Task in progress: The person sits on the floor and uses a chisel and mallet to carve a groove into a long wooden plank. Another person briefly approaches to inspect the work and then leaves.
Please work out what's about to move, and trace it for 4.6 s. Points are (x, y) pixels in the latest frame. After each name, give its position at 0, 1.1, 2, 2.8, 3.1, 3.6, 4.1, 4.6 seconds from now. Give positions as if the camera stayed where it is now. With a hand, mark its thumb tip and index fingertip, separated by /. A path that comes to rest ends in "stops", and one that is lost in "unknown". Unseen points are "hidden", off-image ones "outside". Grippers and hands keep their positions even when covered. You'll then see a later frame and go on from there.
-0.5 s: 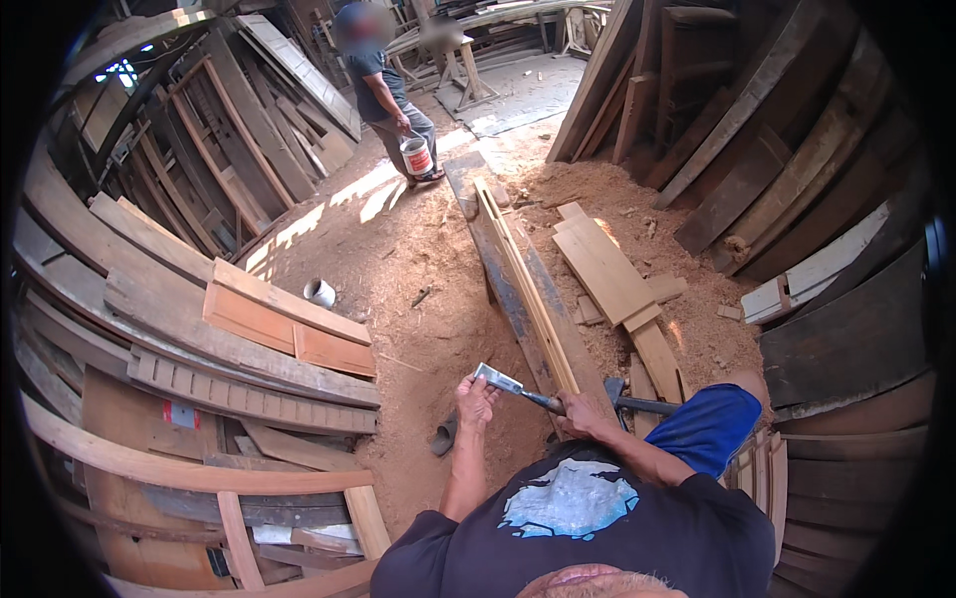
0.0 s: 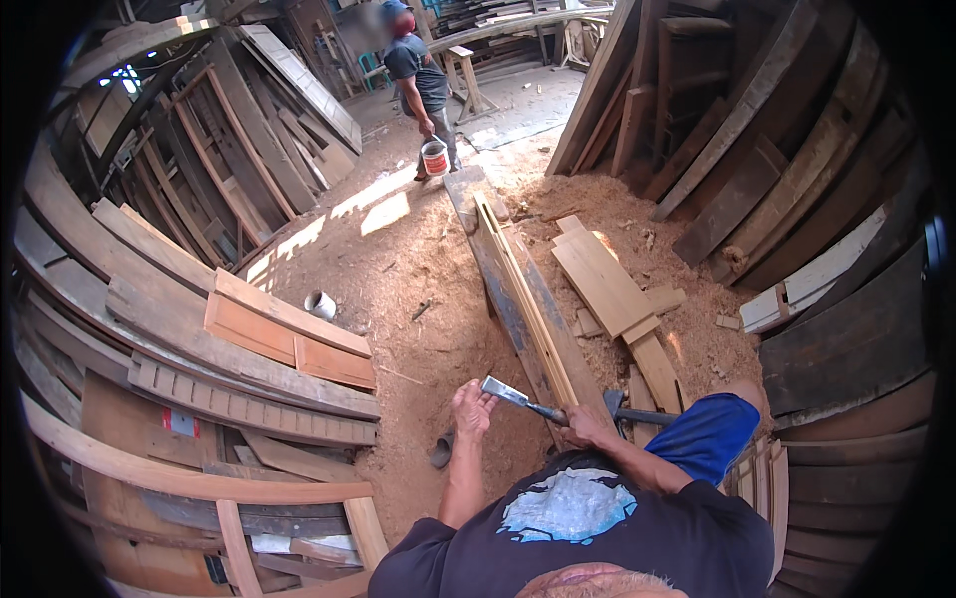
wide-bladed chisel: (527, 402) (551, 309) (541, 387) (623, 397) (628, 411) (636, 385) (624, 387) (624, 387)
left hand: (474, 381)/(474, 381) (523, 338)/(521, 331) (520, 381)/(520, 375) (581, 410)/(562, 401) (576, 416)/(563, 404) (578, 413)/(562, 402) (569, 402)/(552, 404) (559, 396)/(552, 396)
right hand: (565, 429)/(560, 412) (556, 357)/(567, 333) (553, 421)/(558, 422) (628, 425)/(638, 422) (628, 441)/(640, 436) (650, 416)/(654, 405) (656, 415)/(660, 403) (660, 441)/(661, 422)

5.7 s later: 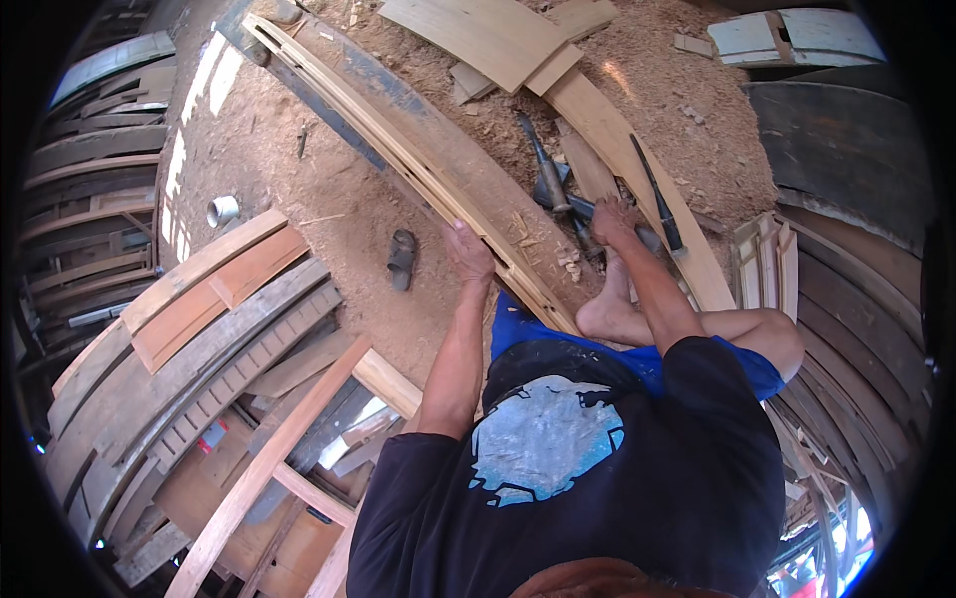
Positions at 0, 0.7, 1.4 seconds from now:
narrow black chisel: (660, 203) (617, 173) (400, 268)
left hand: (461, 222)/(456, 217) (468, 214)/(446, 201) (448, 220)/(433, 194)
right hand: (599, 223)/(602, 203) (631, 185)/(639, 174) (604, 167)/(613, 154)

